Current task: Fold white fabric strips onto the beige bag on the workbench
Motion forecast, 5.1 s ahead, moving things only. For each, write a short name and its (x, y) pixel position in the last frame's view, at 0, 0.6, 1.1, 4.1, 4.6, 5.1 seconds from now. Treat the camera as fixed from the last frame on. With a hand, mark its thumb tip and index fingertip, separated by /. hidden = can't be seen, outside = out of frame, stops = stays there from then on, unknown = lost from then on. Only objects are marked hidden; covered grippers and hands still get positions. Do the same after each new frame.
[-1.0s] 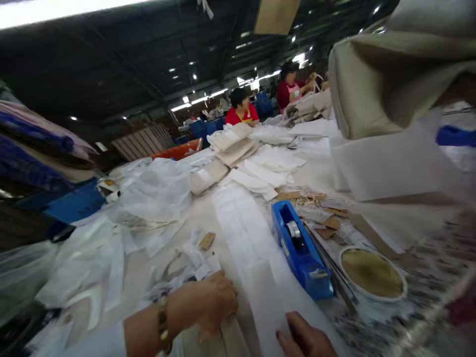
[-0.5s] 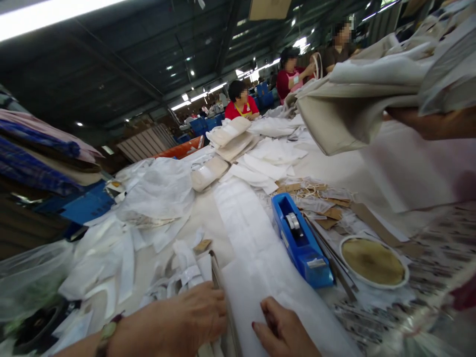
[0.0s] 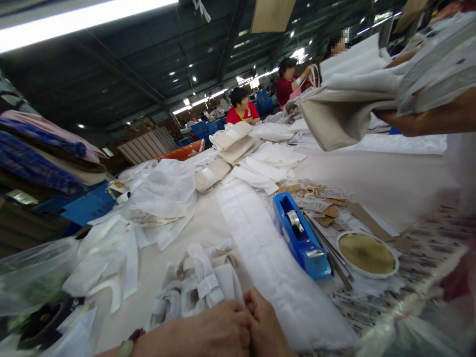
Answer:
beige bag with wrapped handles: (205, 307) (205, 323) outside (198, 315) stops
white fabric strip: (235, 290) (246, 308) outside hidden hidden hidden
white fabric strip: (251, 178) (251, 178) (251, 178) (249, 178) (231, 177) outside
left hand: (240, 354)/outside outside outside/(245, 347) unknown
right hand: (241, 310)/(245, 312) (247, 325)/(252, 333) (252, 319)/(243, 324) (261, 186)/(262, 180) (244, 186)/(247, 176) outside

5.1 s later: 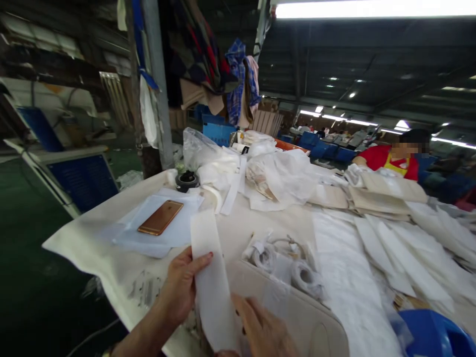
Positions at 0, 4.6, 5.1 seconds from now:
beige bag with wrapped handles: (286, 312) hidden (264, 302)
white fabric strip: (212, 283) (243, 273) (227, 282)
left hand: (215, 254)/(212, 248) (267, 255)/(259, 258) (255, 260)/(254, 258)

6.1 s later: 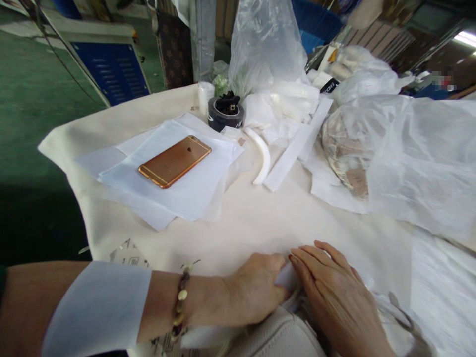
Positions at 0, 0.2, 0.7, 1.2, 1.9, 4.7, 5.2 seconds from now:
beige bag with wrapped handles: (286, 340) (285, 339) (279, 339) (287, 337) (293, 344) (269, 333) (267, 319)
white fabric strip: (283, 281) (278, 283) (277, 287) (267, 294) (272, 291) hidden (304, 243)
left hand: (284, 295)/(288, 286) (268, 297)/(279, 291) (245, 318)/(276, 308) outside/(256, 318) (247, 344)/outside unknown
right hand: (299, 263)/(288, 264) (298, 259)/(287, 260) (299, 262)/(287, 260) (305, 273)/(289, 262) (296, 268)/(288, 262) outside outside

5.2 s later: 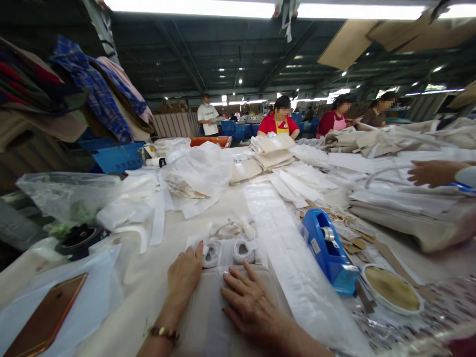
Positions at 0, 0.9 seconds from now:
beige bag with wrapped handles: (223, 302) (230, 276)
left hand: (194, 255)/(199, 245) (180, 263)/(194, 250)
right hand: (225, 312)/(219, 292) (293, 212)/(291, 217)

